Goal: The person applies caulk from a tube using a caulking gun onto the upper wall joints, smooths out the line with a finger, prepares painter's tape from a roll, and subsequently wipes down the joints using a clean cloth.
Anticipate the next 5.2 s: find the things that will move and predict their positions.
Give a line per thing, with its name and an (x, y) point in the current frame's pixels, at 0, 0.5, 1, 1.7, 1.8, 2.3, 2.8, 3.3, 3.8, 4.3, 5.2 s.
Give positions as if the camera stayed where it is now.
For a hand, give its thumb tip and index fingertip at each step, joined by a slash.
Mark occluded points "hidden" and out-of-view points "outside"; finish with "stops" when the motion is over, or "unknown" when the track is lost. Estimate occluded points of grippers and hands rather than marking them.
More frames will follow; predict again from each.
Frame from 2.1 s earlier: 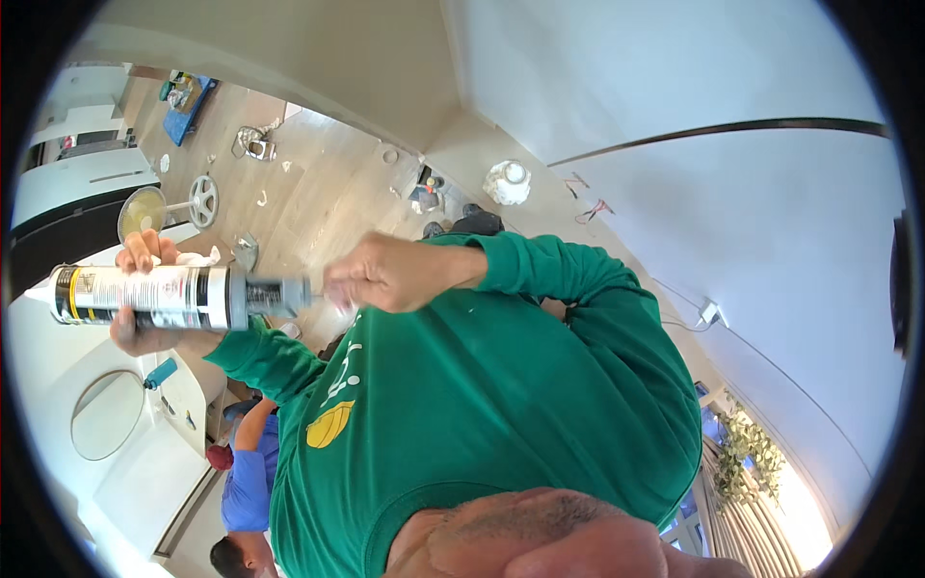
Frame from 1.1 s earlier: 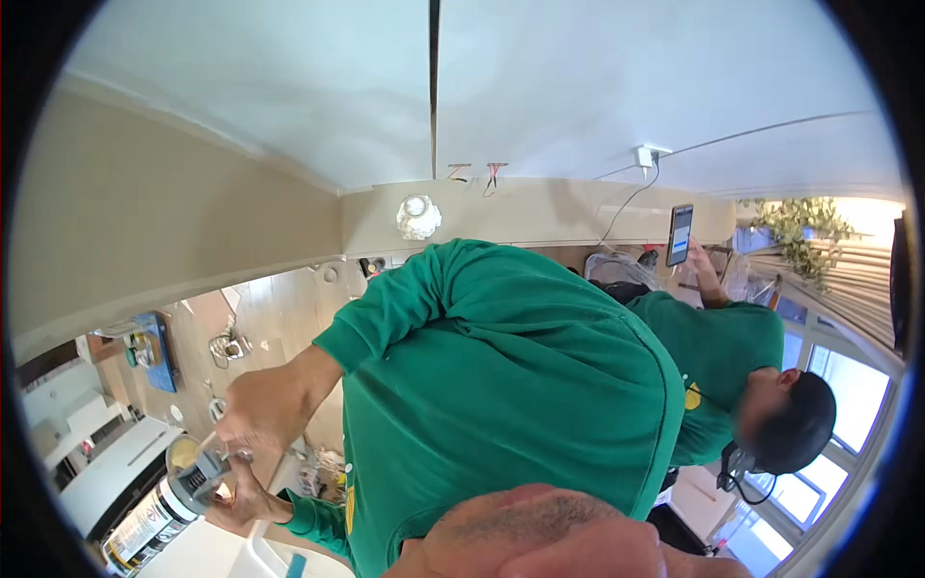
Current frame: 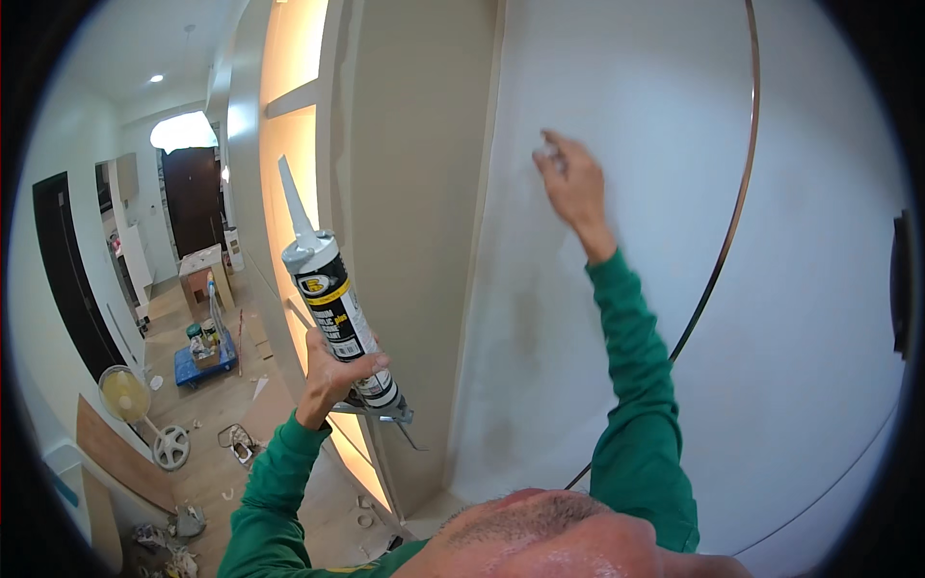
white caulk tube with black and yellow label: (337, 311) (366, 320) (375, 319) (385, 324) (387, 326) (387, 322) (385, 321) stops
left hand: (380, 359)/(365, 332) (403, 365)/(387, 337) (405, 364)/(391, 345) stops
right hand: (541, 156)/(545, 134) (533, 45)/(521, 25) (529, 35)/(522, 17) (525, 44)/(524, 21) (527, 46)/(524, 22) (526, 60)/(524, 37) (517, 91)/(517, 67) (512, 121)/(514, 95) (505, 151)/(507, 126) (505, 192)/(507, 161) (494, 261)/(496, 230)

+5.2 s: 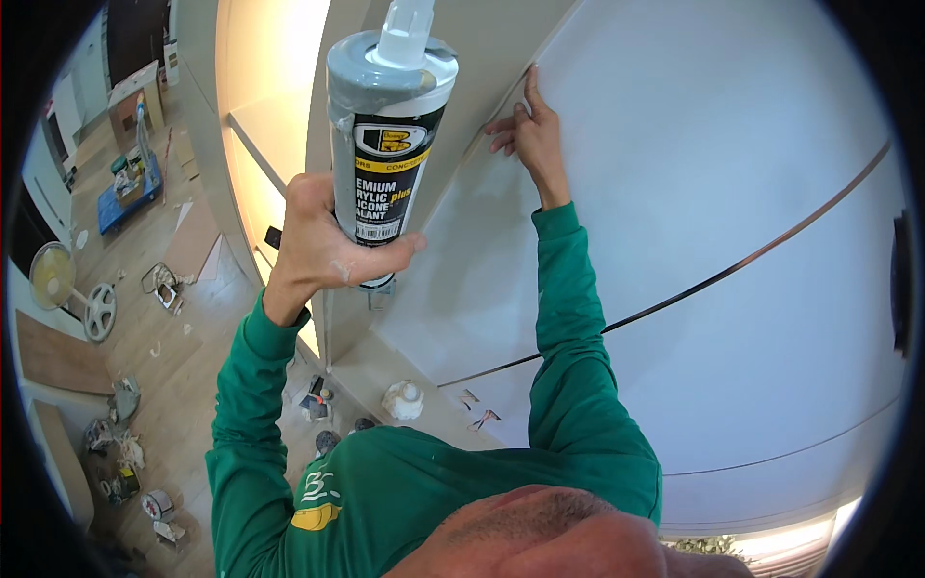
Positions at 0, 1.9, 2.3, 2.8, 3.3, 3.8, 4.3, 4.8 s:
blue-grey caulking gun: (377, 292) (240, 451) (228, 490) (201, 463) (137, 419) (125, 430) (112, 346) (125, 264)
white caulk tube with black and yellow label: (386, 156) (182, 451) (176, 498) (139, 471) (101, 413) (98, 424) (97, 336) (142, 255)
left hand: (412, 238)/(391, 206) (269, 453)/(244, 459) (224, 516)/(217, 491) (153, 459)/(156, 455) (124, 410)/(116, 409) (121, 426)/(116, 426) (113, 345)/(109, 348) (141, 278)/(136, 275)
right hand: (522, 107)/(534, 72) (301, 444)/(273, 419) (348, 451)/(329, 441) (339, 430)/(322, 400) (299, 391)/(301, 375) (245, 362)/(247, 351) (241, 323)/(243, 316) (214, 298)/(219, 295)

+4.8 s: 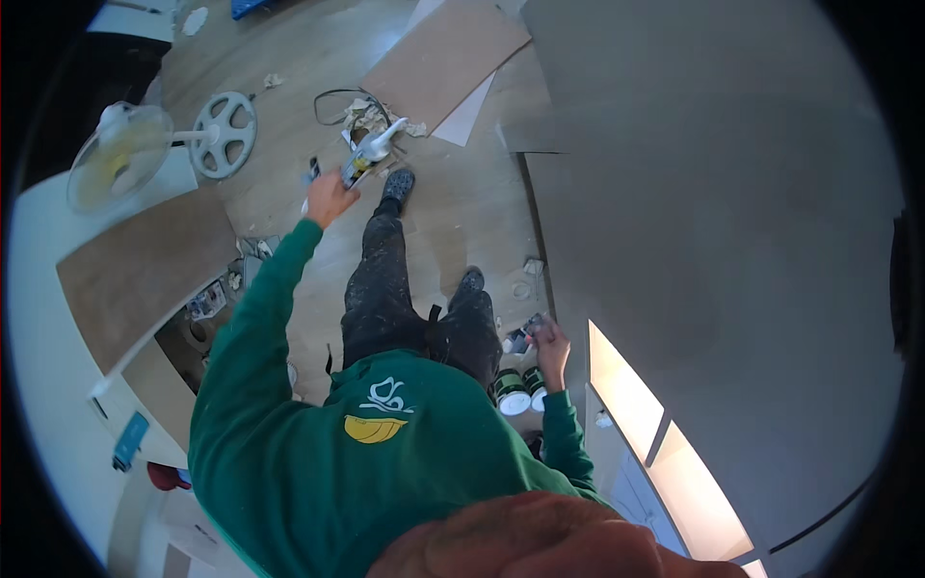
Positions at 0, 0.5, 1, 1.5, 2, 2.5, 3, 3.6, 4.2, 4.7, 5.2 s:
blue-grey caulking gun: (321, 176) (376, 64) (395, 69) (394, 83) (414, 72) stops
white caulk tube with black and yellow label: (367, 155) (423, 84) (426, 100) (433, 100) (437, 93) stops
roll of masking tape: (520, 290) (520, 290) (520, 290) (520, 290) (520, 290) (520, 290) (520, 290) (520, 290) (523, 398) (524, 496) (513, 523)
small white cloth: hidden hidden hidden hidden (417, 212) (480, 392) (467, 415) (418, 345) (510, 412) (523, 493) (513, 524)
left hand: (355, 191)/(341, 176) (400, 81)/(401, 77) (410, 90)/(413, 87) (414, 92)/(413, 90) (413, 205)/(418, 206) (485, 392)/(493, 385) (478, 419)/(487, 414) (496, 273)/(498, 272) (514, 389)/(520, 384) (533, 509)/(536, 501) (508, 536)/(518, 528)
right hand: (538, 329)/(542, 315) (469, 305)/(476, 304) (435, 299)/(441, 299) (431, 263)/(435, 264) (447, 265)/(460, 262) (480, 405)/(497, 394) (466, 412)/(475, 406) (423, 348)/(427, 345) (506, 406)/(523, 416) (524, 493)/(535, 492) (511, 528)/(528, 536)

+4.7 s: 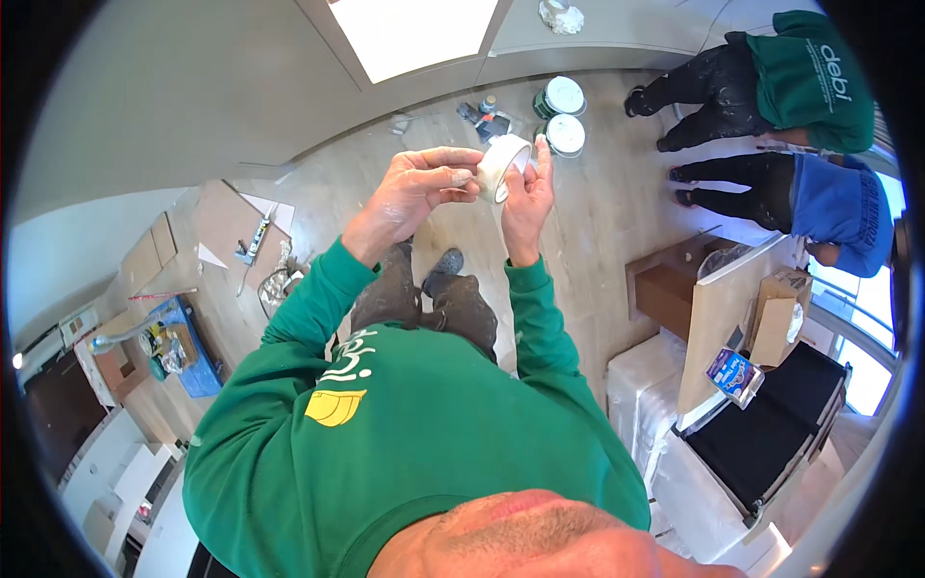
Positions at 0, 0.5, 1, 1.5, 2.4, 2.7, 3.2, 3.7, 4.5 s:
roll of masking tape: (503, 168) (496, 205) (440, 222) (425, 294) (283, 315) (271, 278) (240, 231) (240, 221) (240, 221)
small white cloth: (526, 163) (512, 203) (437, 223) (407, 328) (282, 288) (269, 283) (271, 223) (286, 224) (284, 213)
torn strip of masking tape: hidden hidden (361, 195) (344, 279) (312, 288) (262, 288) (267, 245) (271, 220) (280, 205)
left hand: (458, 169)/(477, 156) (451, 238)/(450, 212) (314, 234)/(314, 222) (268, 294)/(263, 277) (314, 256)/(316, 251) (258, 293)/(253, 287) (242, 237)/(239, 234) (253, 221)/(263, 214) (283, 213)/(284, 209)
right hand: (513, 164)/(542, 138) (525, 205)/(570, 168) (453, 228)/(483, 160) (404, 319)/(385, 239) (277, 321)/(248, 294) (258, 266)/(254, 251) (260, 216)/(265, 211) (279, 221)/(283, 210) (275, 211)/(279, 197)

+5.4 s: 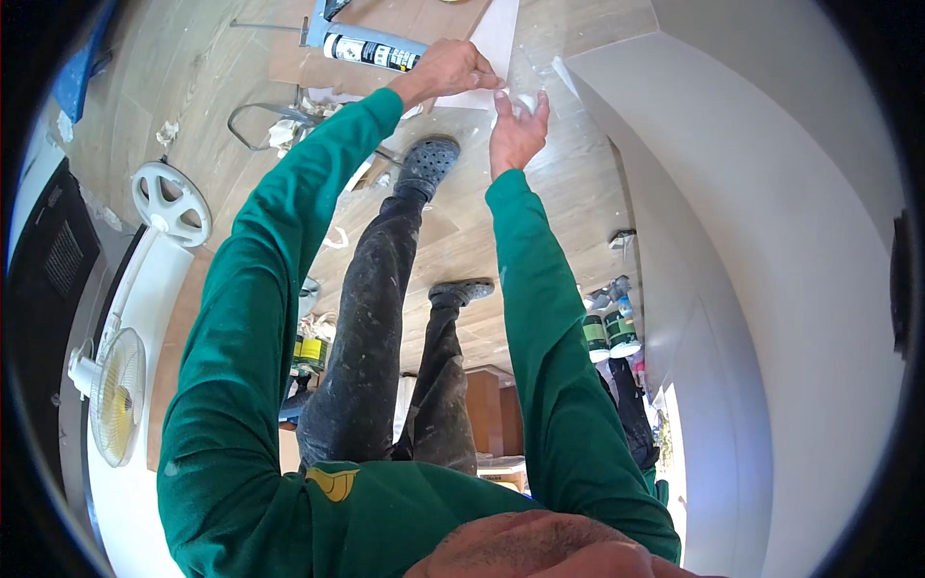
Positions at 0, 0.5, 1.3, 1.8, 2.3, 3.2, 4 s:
white caulk tube with black and yellow label: (379, 53) (377, 61) (390, 74) (403, 75) (403, 75) hidden hidden
small white cloth: (497, 137) (488, 116) (504, 127) (500, 251) (514, 489) (535, 525) (515, 519)
torn strip of masking tape: (509, 95) (492, 87) (486, 60) (482, 44) (482, 44) hidden hidden
left hand: (496, 84)/(487, 79) (485, 86)/(485, 79) (489, 88)/(493, 79) (477, 139)/(481, 123) (504, 503)/(522, 488) (536, 528)/(542, 521) (518, 522)/(518, 517)
right hand: (501, 96)/(540, 95) (496, 103)/(526, 87) (516, 119)/(536, 108) (559, 241)/(545, 193) (524, 492)/(573, 466) (516, 534)/(528, 528) (499, 524)/(505, 521)

